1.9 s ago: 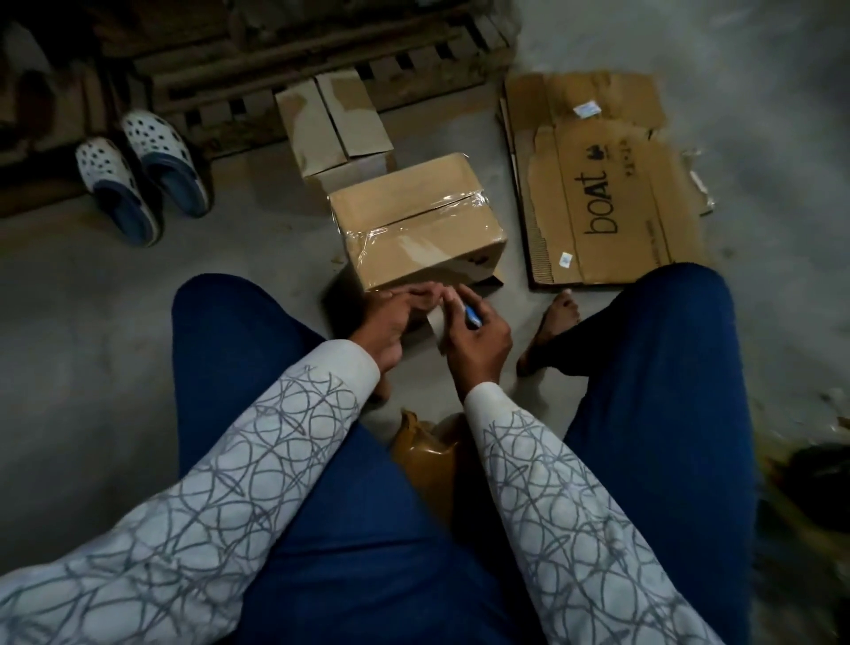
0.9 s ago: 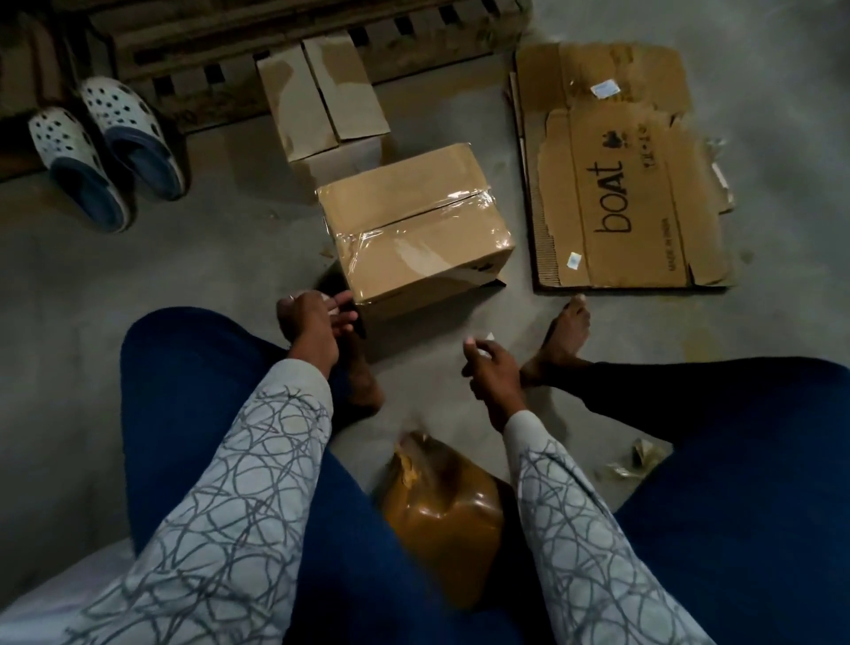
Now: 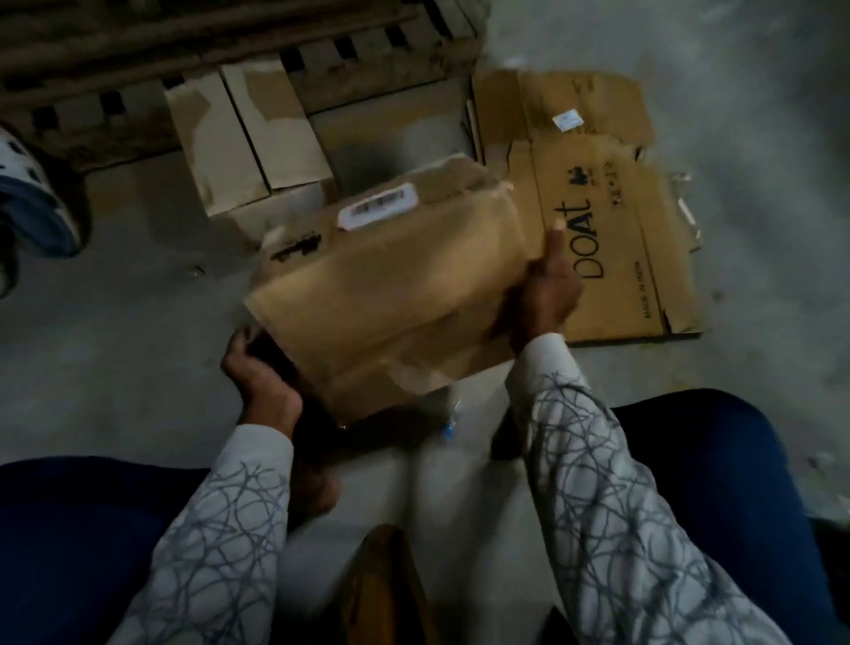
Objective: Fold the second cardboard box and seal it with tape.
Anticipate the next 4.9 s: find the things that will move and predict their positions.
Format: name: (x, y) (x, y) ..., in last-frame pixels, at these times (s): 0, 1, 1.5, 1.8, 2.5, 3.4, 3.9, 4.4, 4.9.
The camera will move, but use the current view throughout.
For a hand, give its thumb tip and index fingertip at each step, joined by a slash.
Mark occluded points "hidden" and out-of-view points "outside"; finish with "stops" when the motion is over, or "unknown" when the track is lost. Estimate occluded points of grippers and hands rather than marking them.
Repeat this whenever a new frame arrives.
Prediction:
small brown cardboard box: (396, 290) (393, 354) (386, 358) (392, 356) (392, 359) (396, 335) (402, 369) (403, 373) (388, 356)
roll of clear tape: hidden hidden hidden (250, 363) (239, 367) (264, 354) (290, 359) (286, 353) (267, 301)
left hand: (250, 321)/(276, 308) (282, 345)/(270, 380) (268, 369)/(250, 390) (282, 356)/(262, 374) (270, 359)/(249, 371) (303, 376)/(275, 362) (369, 374)/(330, 356) (355, 363)/(324, 327) (339, 322)/(302, 265)
right hand: (554, 223)/(525, 256) (496, 349)/(527, 359) (382, 419)/(395, 395) (350, 342)/(356, 290) (435, 368)/(447, 386) (349, 378)/(342, 272) (374, 469)/(400, 395) (450, 423)/(512, 353) (405, 521)/(419, 411)

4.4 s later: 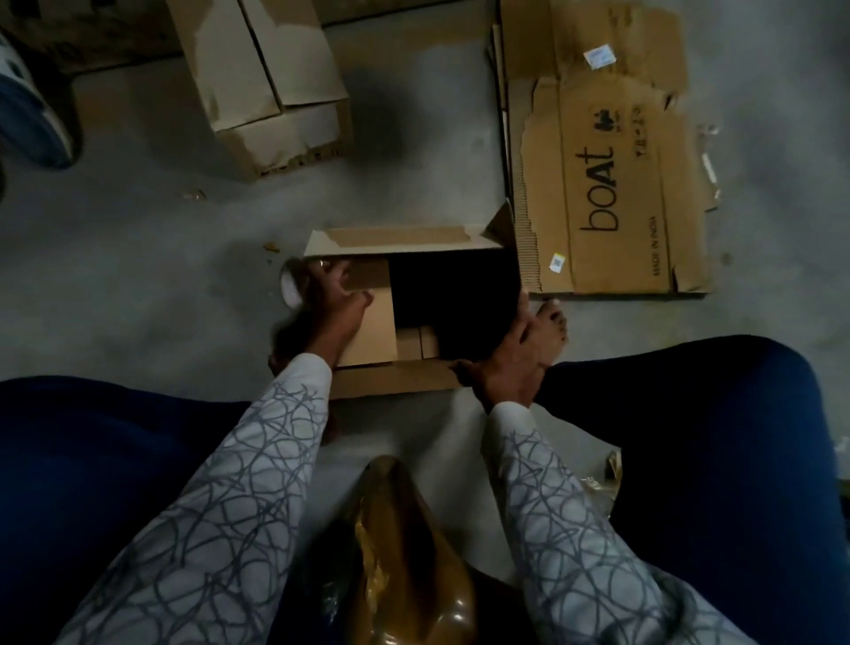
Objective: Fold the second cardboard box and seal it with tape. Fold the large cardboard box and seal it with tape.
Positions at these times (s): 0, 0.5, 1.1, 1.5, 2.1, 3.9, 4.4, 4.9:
small brown cardboard box: (417, 309) (400, 293) (399, 293) (400, 297) (413, 249) (349, 78) stops
large brown boAt cardboard box: (604, 157) (604, 157) (604, 157) (604, 157) (604, 157) hidden (705, 119) (817, 455)
roll of clear tape: (297, 282) (279, 226) (265, 274) (281, 282) (301, 292) (496, 226) (456, 168) (461, 371)
left hand: (368, 296)/(336, 258) (353, 253)/(316, 189) (352, 296)/(298, 256) (317, 276)/(277, 306) (341, 291)/(336, 281) (501, 245)/(497, 225) (489, 197)/(461, 183) (512, 393)/(495, 360)
right hand: (462, 359)/(530, 293) (413, 447)/(430, 348) (434, 311)/(480, 248) (411, 334)/(430, 292) (435, 292)/(476, 257) unknown

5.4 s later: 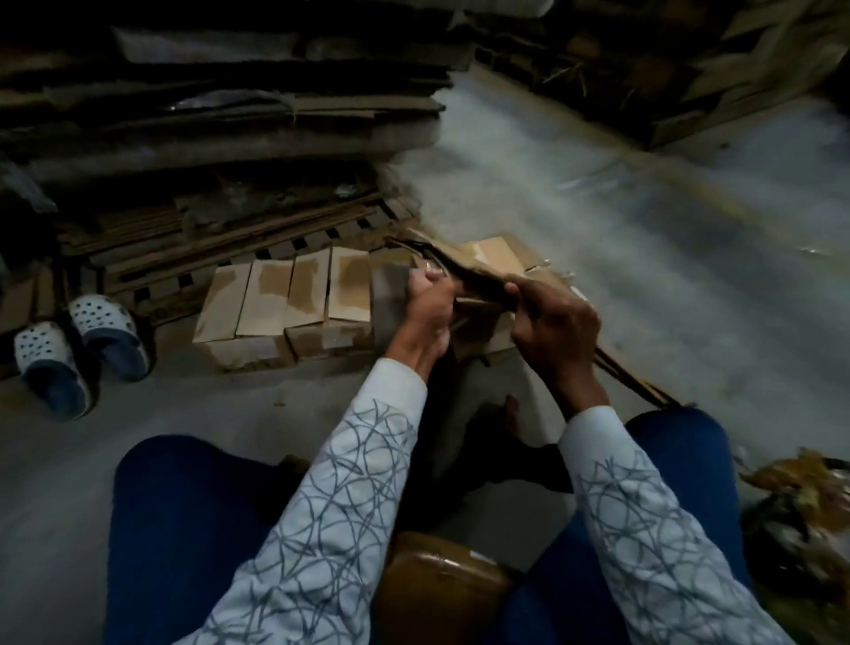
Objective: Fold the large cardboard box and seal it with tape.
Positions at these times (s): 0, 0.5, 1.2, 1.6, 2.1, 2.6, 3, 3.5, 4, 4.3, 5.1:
large brown boAt cardboard box: (511, 299) (463, 302) (418, 357) (468, 340) (545, 288) (514, 332) (500, 341) (491, 347) (479, 349) (478, 350) (476, 366)
roll of clear tape: (428, 270) (381, 312) (354, 400) (397, 378) (379, 323) (349, 335) (331, 347) (347, 345) (341, 365) (342, 361) (326, 414)
left hand: (467, 289)/(444, 273) (427, 344)/(407, 321) (397, 421)/(346, 396) (434, 415)/(409, 394) (425, 330)/(395, 318) (383, 350)/(357, 333) (365, 369)/(350, 338) (379, 381)/(370, 347) (371, 380)/(357, 359) (366, 381)/(351, 363) (371, 396)/(318, 415)
right hand: (518, 283)/(510, 274) (478, 370)/(494, 355) (447, 433)/(442, 425) (487, 372)/(498, 382) (557, 349)/(552, 357) (507, 342)/(515, 359) (453, 390)/(465, 384) (448, 423)/(452, 411) (469, 393)/(480, 374) (465, 369)/(482, 350) (464, 391)/(479, 354)

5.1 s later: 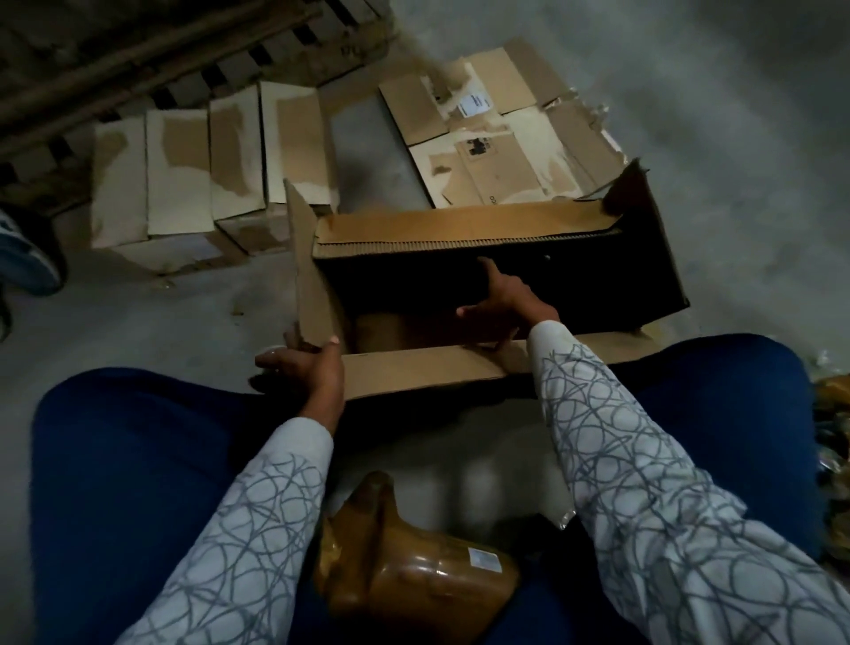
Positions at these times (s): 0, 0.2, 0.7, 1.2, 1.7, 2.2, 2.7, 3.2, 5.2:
large brown boAt cardboard box: (478, 293) (486, 268) (472, 270) (471, 272) (473, 265) (473, 272) (482, 285) (482, 285) (471, 268)
roll of clear tape: (276, 362) (282, 330) (355, 279) (357, 293) (250, 239) (319, 246) (331, 389) (367, 378) hidden
left hand: (335, 333)/(268, 361) (341, 337)/(296, 327) (397, 323)/(363, 304) (401, 367)/(373, 309) (361, 291)/(286, 224) (364, 314)/(336, 277) (319, 359)/(321, 361) (336, 337)/(330, 328) (315, 273)/(321, 284)
right hand: (460, 313)/(481, 256) (447, 257)/(465, 184) (559, 212)/(570, 198) (523, 262)/(528, 263) (450, 243)/(460, 235) (448, 301)/(462, 268) (364, 394)/(379, 368) (356, 382)/(377, 380) unknown

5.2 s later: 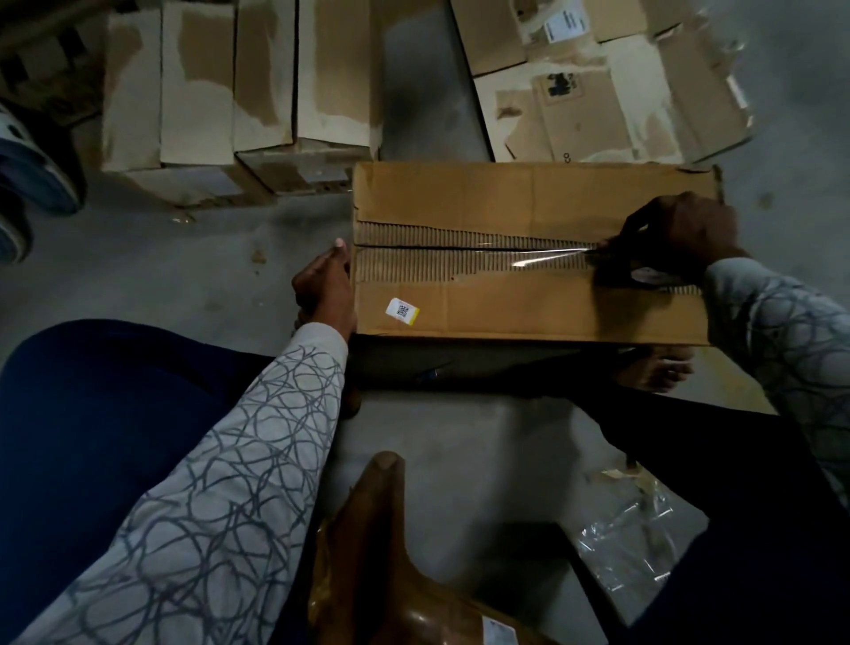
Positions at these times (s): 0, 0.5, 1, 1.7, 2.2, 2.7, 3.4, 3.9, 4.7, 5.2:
roll of clear tape: hidden hidden (622, 237) (637, 253) (711, 243) (777, 249) (757, 255) (761, 255) (755, 261) (755, 261)
blue-handled cutter knife: (433, 374) (433, 374) (433, 374) (433, 374) (433, 374) (433, 374) (433, 374) (433, 374) (433, 374) (483, 377)

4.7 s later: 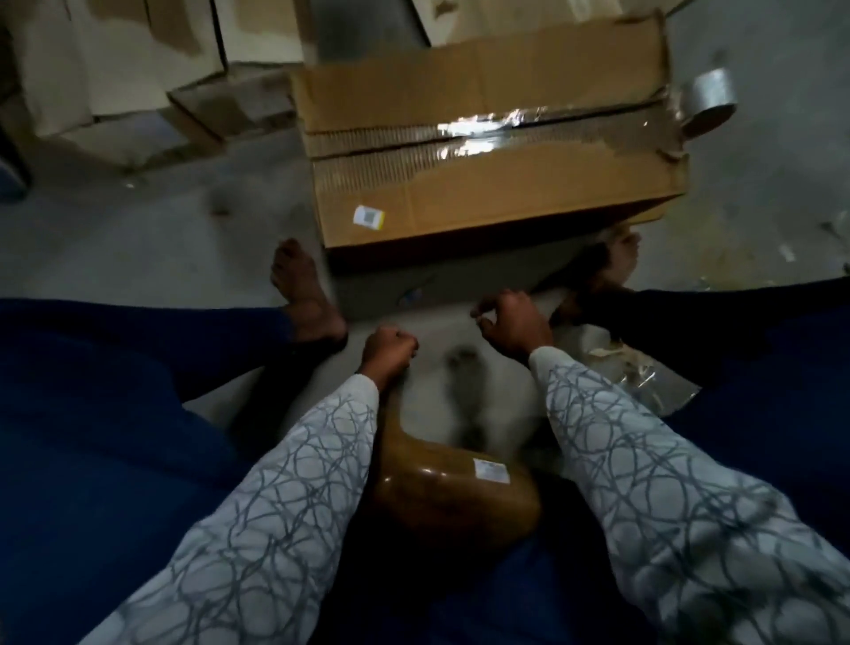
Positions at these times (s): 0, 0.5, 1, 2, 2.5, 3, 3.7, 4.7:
roll of clear tape: (707, 101) (707, 101) (707, 101) (709, 104) (723, 98) (737, 91) (747, 82) (484, 201)
blue-handled cutter knife: (414, 293) (464, 283) (520, 273) (678, 163) (661, 163) (646, 163) (683, 140) (625, 162)
left hand: (413, 346)/(416, 355) (414, 303)/(408, 289) (506, 300)/(512, 294) (716, 93)/(688, 73) unknown
right hand: (482, 324)/(473, 316) (453, 307)/(449, 301) (519, 274)/(528, 282) (718, 133)/(700, 148) unknown

